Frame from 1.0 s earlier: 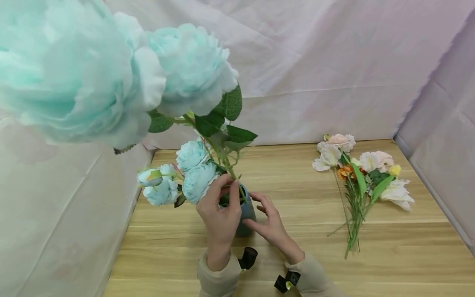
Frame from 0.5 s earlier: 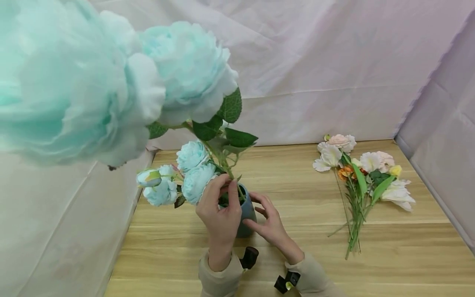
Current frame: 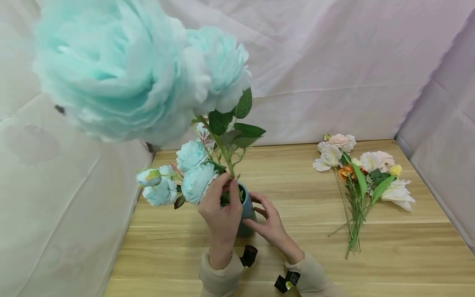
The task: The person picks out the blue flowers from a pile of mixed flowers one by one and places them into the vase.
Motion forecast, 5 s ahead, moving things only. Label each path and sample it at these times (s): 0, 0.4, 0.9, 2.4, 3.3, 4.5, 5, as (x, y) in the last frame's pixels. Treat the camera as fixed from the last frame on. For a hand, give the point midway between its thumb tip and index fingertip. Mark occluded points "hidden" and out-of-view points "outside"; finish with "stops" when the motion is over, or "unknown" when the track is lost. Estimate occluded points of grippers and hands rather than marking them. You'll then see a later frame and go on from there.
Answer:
light blue peony stem: (174, 87) (192, 94) (198, 98) (235, 124) (273, 156) (282, 173) (220, 169)
left hand: (234, 177) (234, 181) (236, 184) (235, 200) (233, 204) (243, 198) (234, 202)

